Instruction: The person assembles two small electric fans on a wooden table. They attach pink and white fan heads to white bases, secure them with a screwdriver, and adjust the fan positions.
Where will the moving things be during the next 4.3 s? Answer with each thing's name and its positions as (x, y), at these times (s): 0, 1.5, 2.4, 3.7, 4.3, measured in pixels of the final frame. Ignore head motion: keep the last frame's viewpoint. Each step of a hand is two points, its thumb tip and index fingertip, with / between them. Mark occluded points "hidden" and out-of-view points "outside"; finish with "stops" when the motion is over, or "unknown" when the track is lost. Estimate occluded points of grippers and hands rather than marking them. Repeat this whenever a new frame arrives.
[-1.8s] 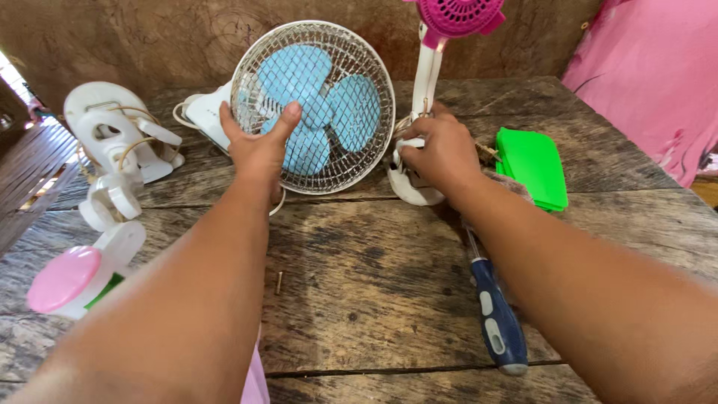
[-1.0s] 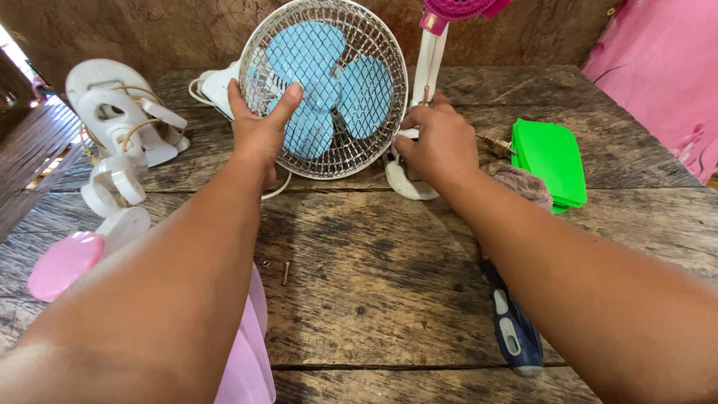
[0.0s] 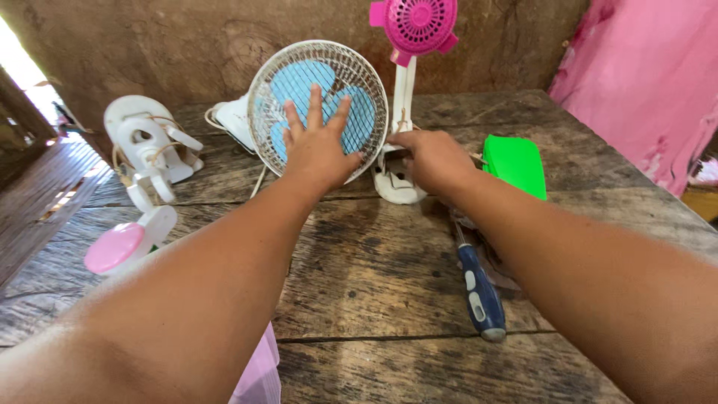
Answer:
left hand: (359, 162)/(347, 100) (359, 201)/(362, 136) (349, 171)/(348, 101) (426, 205)/(429, 146) (325, 183)/(320, 114)
right hand: (412, 171)/(393, 139) (413, 172)/(398, 155) (388, 160)/(390, 153) (465, 228)/(467, 183) (375, 194)/(369, 145)

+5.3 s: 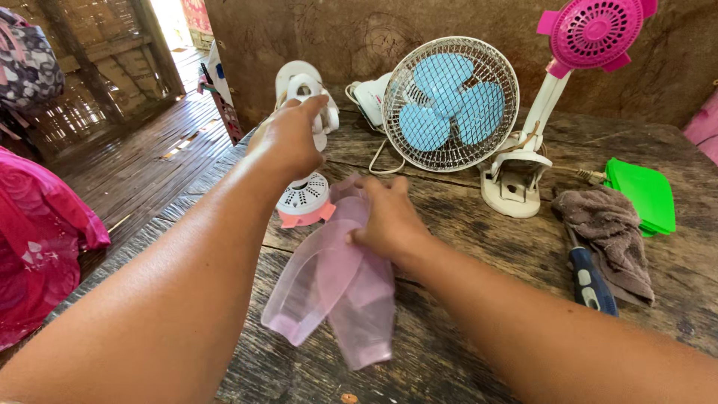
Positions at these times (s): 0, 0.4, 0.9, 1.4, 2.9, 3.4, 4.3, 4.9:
white fan motor head with pink cap: (301, 193) (312, 193) (335, 195) (343, 195) (342, 189) (349, 206) (354, 207) (356, 201)
white clip base with arm and cord: (303, 92) (303, 92) (303, 92) (303, 92) (300, 93) (308, 93) (321, 97) (317, 96)
stack of translucent pink fan blades: (339, 273) (346, 269) (478, 243) (477, 250) (478, 217) stops
left hand: (317, 165)/(324, 97) (324, 162)/(334, 99) (343, 158)/(354, 100) (361, 171)/(348, 95) (359, 121)/(359, 116) (339, 130)/(343, 119) (346, 131)/(352, 121) (347, 139)/(353, 120)
right hand: (349, 243)/(359, 179) (364, 222)/(364, 194) (473, 198)/(464, 172) (446, 188)/(443, 164) (328, 187)/(349, 152) (343, 199)/(347, 162) (352, 199)/(353, 166) (329, 187)/(354, 167)

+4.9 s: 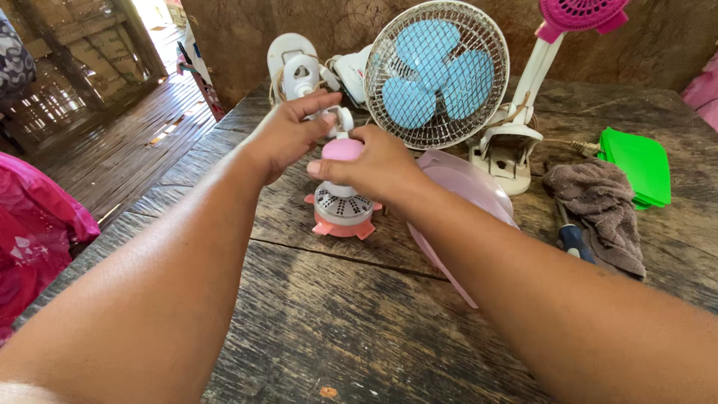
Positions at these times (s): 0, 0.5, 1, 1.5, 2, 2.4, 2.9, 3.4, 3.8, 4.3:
white fan motor head with pink cap: (342, 185) (344, 185) (344, 184) (346, 182) (347, 182) (347, 182) (345, 182) (318, 183) (301, 182) (246, 176)
white clip base with arm and cord: (300, 74) (308, 79) (307, 85) (308, 81) (311, 82) (310, 83) (311, 84) (308, 81) (312, 79) (323, 91)
left hand: (331, 119)/(338, 99) (332, 134)/(340, 108) (323, 132)/(318, 121) (323, 116)/(317, 104) (318, 126)/(325, 103) (322, 129)/(328, 106) (325, 119)/(324, 141) (328, 135)/(304, 145) (313, 133)/(271, 133) (258, 132)/(242, 120)
right hand: (310, 171)/(339, 148) (315, 181)/(345, 145) (315, 176)/(348, 147) (315, 174)/(348, 143) (317, 173)/(353, 143) (319, 173)/(356, 139) (313, 176)/(349, 139) (323, 184)/(311, 140) (344, 173)/(307, 139) (336, 163)/(326, 147)

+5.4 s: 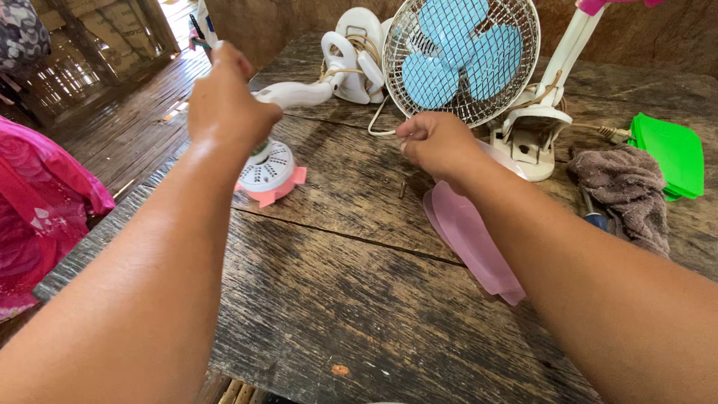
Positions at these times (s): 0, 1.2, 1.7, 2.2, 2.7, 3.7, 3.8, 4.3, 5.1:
white fan motor head with pink cap: (265, 164) (402, 172) (360, 170) (355, 166) (357, 167) (401, 165) (401, 167) (399, 175) (388, 146)
white clip base with arm and cord: (341, 67) (354, 66) (347, 62) (343, 60) (346, 59) (348, 60) (348, 62) (334, 59) (197, 147)
small metal bolt: (403, 189) hidden hidden hidden hidden (426, 109) (426, 115) hidden hidden
left hand: (275, 112)/(238, 69) (365, 116)/(363, 98) (363, 101)/(362, 90) (347, 104)/(347, 92) (350, 99)/(353, 91) (383, 119)/(395, 74) (379, 142)/(403, 93) (365, 154)/(395, 127) (351, 135)/(350, 115)
right hand: (402, 153)/(398, 138) (408, 109)/(406, 115) (402, 146)/(382, 144) (413, 175)/(405, 169) (399, 176)/(393, 166) (433, 104)/(432, 103) (436, 110)/(432, 111) (426, 192)/(414, 161) (406, 141)/(411, 107)

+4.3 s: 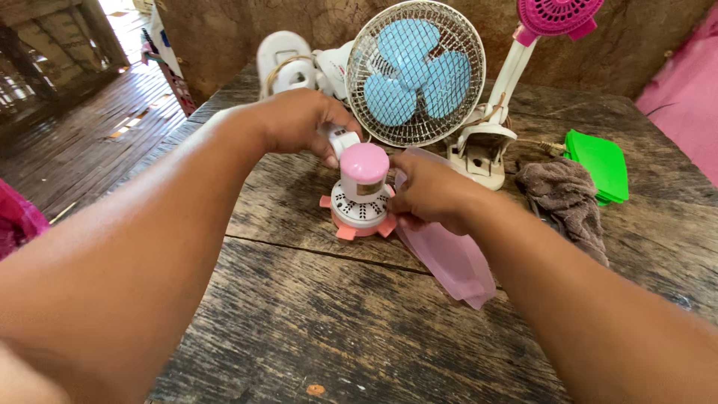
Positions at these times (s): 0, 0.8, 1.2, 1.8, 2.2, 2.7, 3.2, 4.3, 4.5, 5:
white fan motor head with pink cap: (362, 189) (351, 160) (344, 143) (339, 136) (333, 137) (335, 141) (343, 141) stops
white clip base with arm and cord: (294, 76) (148, 164) (147, 135) (151, 124) stops
left hand: (328, 168)/(357, 141) (314, 149)/(312, 130) (311, 121)/(310, 122) (308, 109)/(304, 120) (307, 105)/(305, 116) (307, 110)/(304, 115) (306, 113)/(306, 123) (307, 120)/(308, 129) stops
right hand: (388, 204)/(376, 174) (367, 156)/(371, 123) (354, 129)/(349, 119) (348, 121)/(347, 118) (353, 120)/(349, 113) (339, 97)/(353, 124) (331, 112)/(344, 118) (331, 121)/(349, 126) stops

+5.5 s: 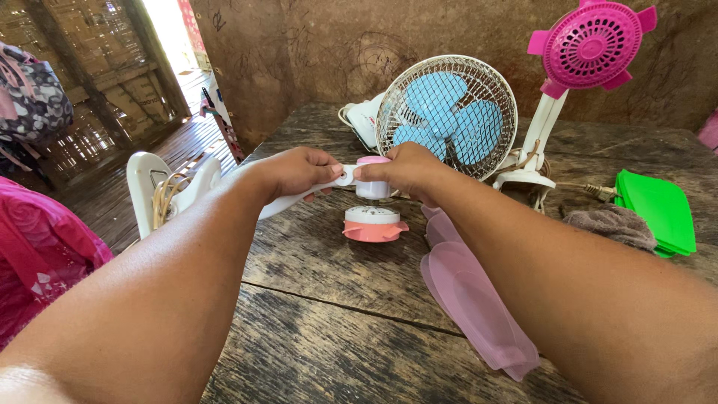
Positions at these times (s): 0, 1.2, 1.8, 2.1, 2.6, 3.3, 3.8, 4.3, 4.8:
white fan motor head with pink cap: (372, 199) (373, 201) (374, 197) (375, 198) (378, 202) (379, 205) (372, 219) (378, 216) (379, 213)
small metal bolt: hidden hidden (398, 163) (413, 164) (366, 162) (355, 171) (344, 174) (347, 175) hidden
right hand: (359, 177)/(377, 178) (360, 181)/(381, 179) (396, 152)/(396, 159) (418, 163)/(414, 162) (375, 156)/(365, 159) (361, 174)/(359, 171) (348, 178)/(347, 175) (351, 182)/(356, 169) (345, 189)/(357, 167)

